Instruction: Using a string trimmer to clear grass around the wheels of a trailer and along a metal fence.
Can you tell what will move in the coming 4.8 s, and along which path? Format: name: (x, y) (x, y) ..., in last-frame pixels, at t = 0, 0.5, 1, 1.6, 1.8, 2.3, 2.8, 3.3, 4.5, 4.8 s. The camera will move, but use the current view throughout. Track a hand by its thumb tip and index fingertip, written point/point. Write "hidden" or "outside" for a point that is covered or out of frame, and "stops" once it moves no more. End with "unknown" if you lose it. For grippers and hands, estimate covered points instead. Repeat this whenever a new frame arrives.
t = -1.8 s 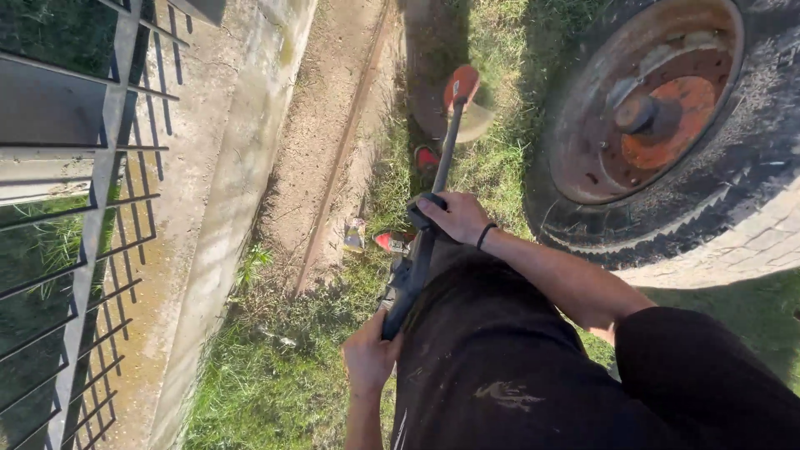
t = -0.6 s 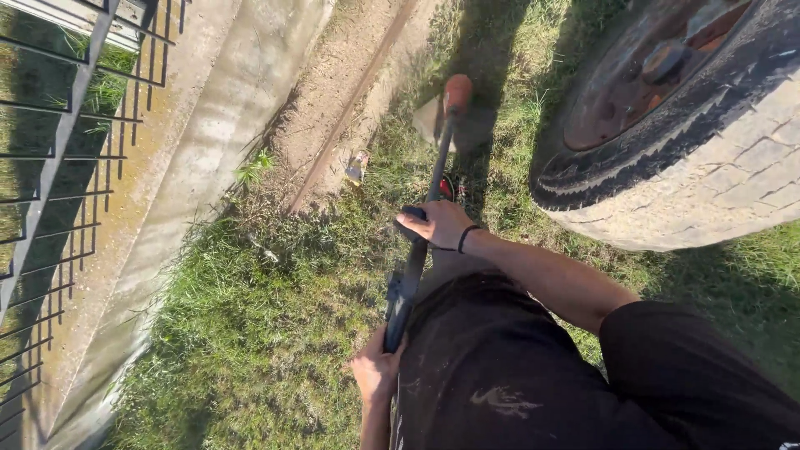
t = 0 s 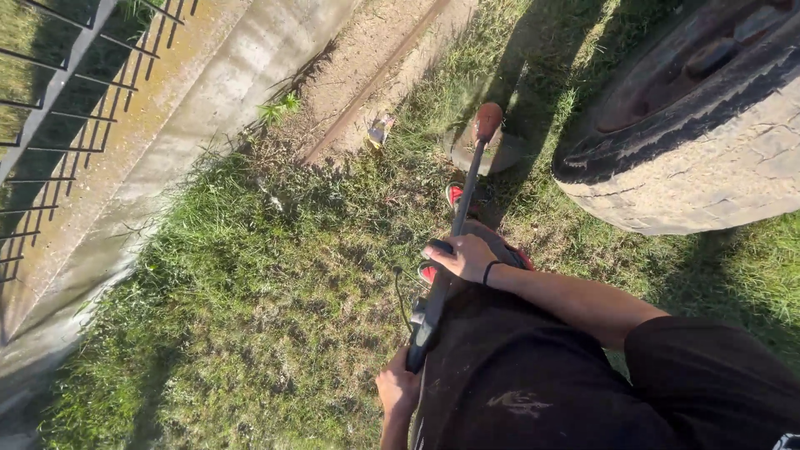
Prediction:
orange and gray string trimmer: (450, 252) (428, 234) (437, 222) (497, 174) (503, 165) (509, 156) (512, 161) (531, 124) (483, 164) (447, 242)
left hand: (430, 359)/(418, 351) (444, 342)/(439, 351) (431, 342)/(420, 332) (429, 258)/(423, 239) (421, 254)/(417, 229) (416, 246)/(417, 235) (427, 253)/(426, 233) (456, 210)/(448, 186) (425, 254)/(413, 234) (448, 355)/(435, 342)
right hand: (428, 250)/(453, 263) (402, 237)/(434, 242) (417, 216)/(442, 228) (514, 140)/(514, 172) (524, 139)/(527, 172) (523, 135)/(511, 163) (525, 140)/(520, 170) (552, 96)/(553, 130) (491, 134)/(497, 163) (433, 225)/(458, 235)

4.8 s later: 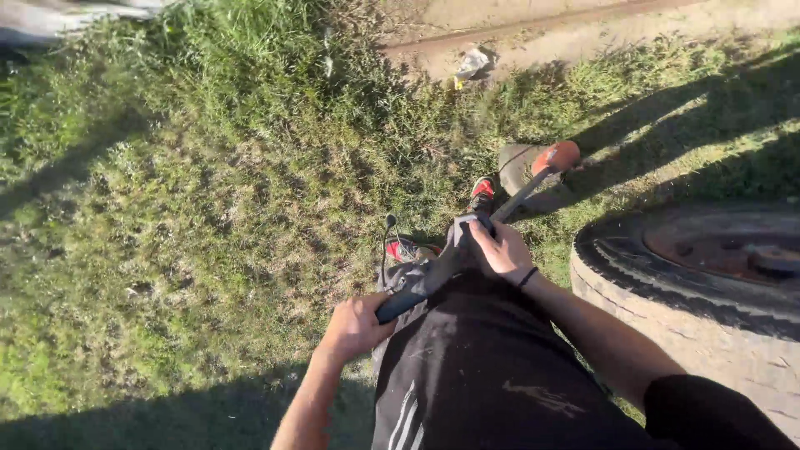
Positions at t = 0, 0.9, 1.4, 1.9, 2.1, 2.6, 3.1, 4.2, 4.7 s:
orange and gray string trimmer: (465, 238) (295, 246) (208, 158) (137, 122) (108, 118) (74, 106) (111, 74) (96, 86) (100, 81)
left hand: (394, 324)/(390, 305) (308, 352)/(301, 348) (213, 253)/(212, 252) (147, 214)/(150, 218) (122, 211)/(124, 218) (90, 204)/(88, 205) (103, 176)/(103, 168) (85, 193)/(92, 182) (92, 195)/(98, 184)
right hand: (468, 215)/(477, 238) (273, 254)/(304, 258) (191, 146)/(220, 155) (116, 107)/(159, 115) (84, 102)/(128, 113) (63, 88)/(101, 102) (119, 50)/(142, 74) (114, 62)/(136, 81) (115, 60)/(140, 80)

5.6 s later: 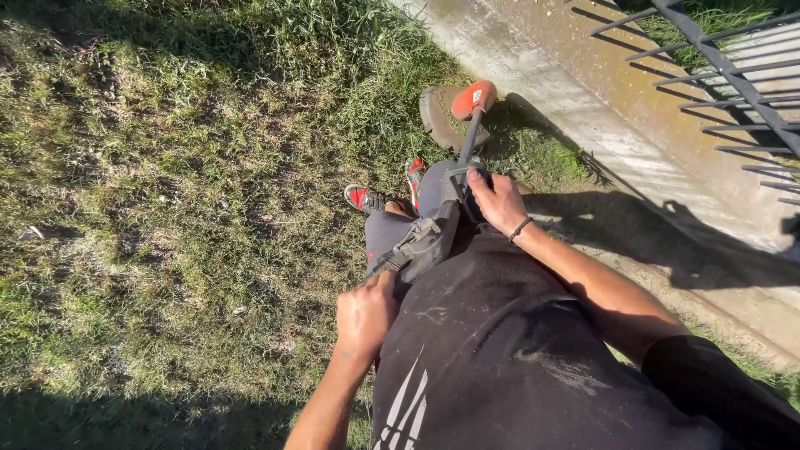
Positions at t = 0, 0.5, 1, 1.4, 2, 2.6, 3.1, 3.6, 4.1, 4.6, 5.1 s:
orange and gray string trimmer: (454, 190) (419, 181) (350, 138) (308, 90) (245, 51) outside outside outside outside outside outside
left hand: (387, 301)/(390, 284) (370, 304)/(367, 290) (309, 278)/(293, 260) (261, 253)/(243, 235) (214, 225)/(190, 205) (79, 168)/(64, 167) (28, 180)/outside outside outside outside outside
right hand: (475, 173)/(478, 200) (433, 161)/(443, 189) (350, 117)/(367, 147) (310, 70)/(315, 92) (244, 24)/(278, 72) outside/(146, 8) outside outside outside outside outside

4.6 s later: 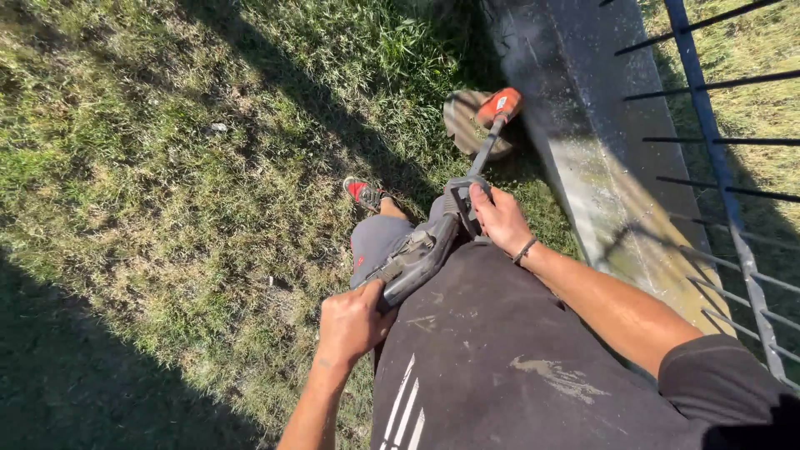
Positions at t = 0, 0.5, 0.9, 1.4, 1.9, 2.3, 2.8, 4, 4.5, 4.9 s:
orange and gray string trimmer: (458, 200) (410, 168) (406, 121) (396, 77) (349, 123) (281, 92) (229, 24) (188, 19) (210, 3) outside
left hand: (392, 315)/(381, 293) (340, 271)/(330, 252) (336, 238)/(330, 216) (335, 202)/(328, 182) (303, 253)/(290, 233) (245, 228)/(237, 211) (197, 183)/(196, 168) outside/(4, 72) (52, 92)/(50, 72) (37, 68)/(37, 48)
right hand: (478, 185)/(476, 213) (422, 142)/(427, 171) (425, 99)/(430, 129) (416, 52)/(422, 88) (356, 96)/(376, 127) (282, 63)/(320, 97) outside/(246, 16) (260, 6)/(251, 18) outside outside

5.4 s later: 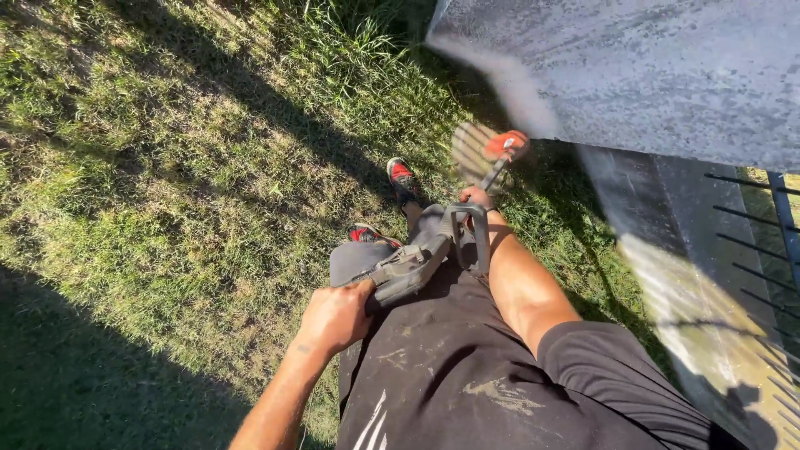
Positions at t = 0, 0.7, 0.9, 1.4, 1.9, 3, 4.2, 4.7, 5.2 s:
orange and gray string trimmer: (452, 225) (371, 190) (332, 165) (247, 91) (146, 35) outside outside outside outside
left hand: (371, 321)/(364, 302) (276, 305)/(279, 306) (231, 291)/(234, 287) (138, 226)/(145, 200) (38, 182)/(31, 156) outside outside outside outside
right hand: (458, 192)/(457, 198) (389, 139)/(393, 144) (352, 108)/(355, 110) (290, 64)/(290, 77) (192, 2)/(199, 4) outside outside outside outside

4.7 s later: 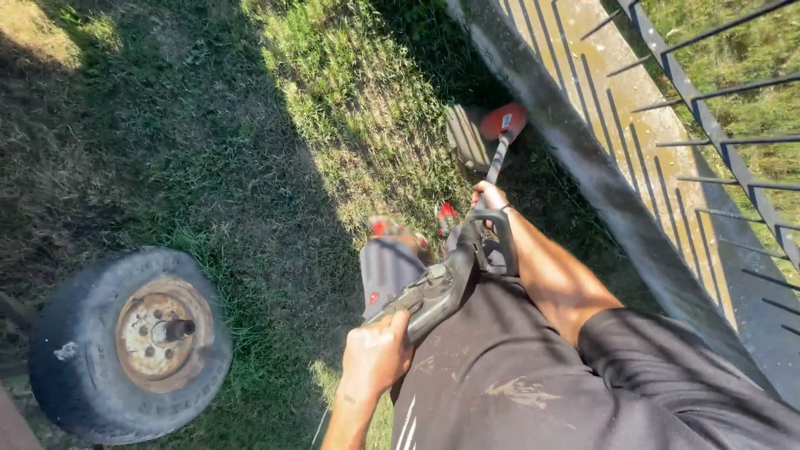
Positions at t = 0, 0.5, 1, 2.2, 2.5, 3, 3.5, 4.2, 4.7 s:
orange and gray string trimmer: (471, 230) (388, 167) (332, 106) (263, 7) (291, 33) (286, 12) outside outside outside
left hand: (405, 338)/(401, 329) (297, 268)/(299, 234) (205, 171)/(207, 151) outside (91, 6)/outside (96, 4)/outside outside outside outside
right hand: (474, 187)/(477, 192) (413, 132)/(409, 144) (374, 89)/(375, 91) (338, 33)/(336, 36) (354, 57)/(364, 70) (347, 38)/(348, 43) outside outside outside

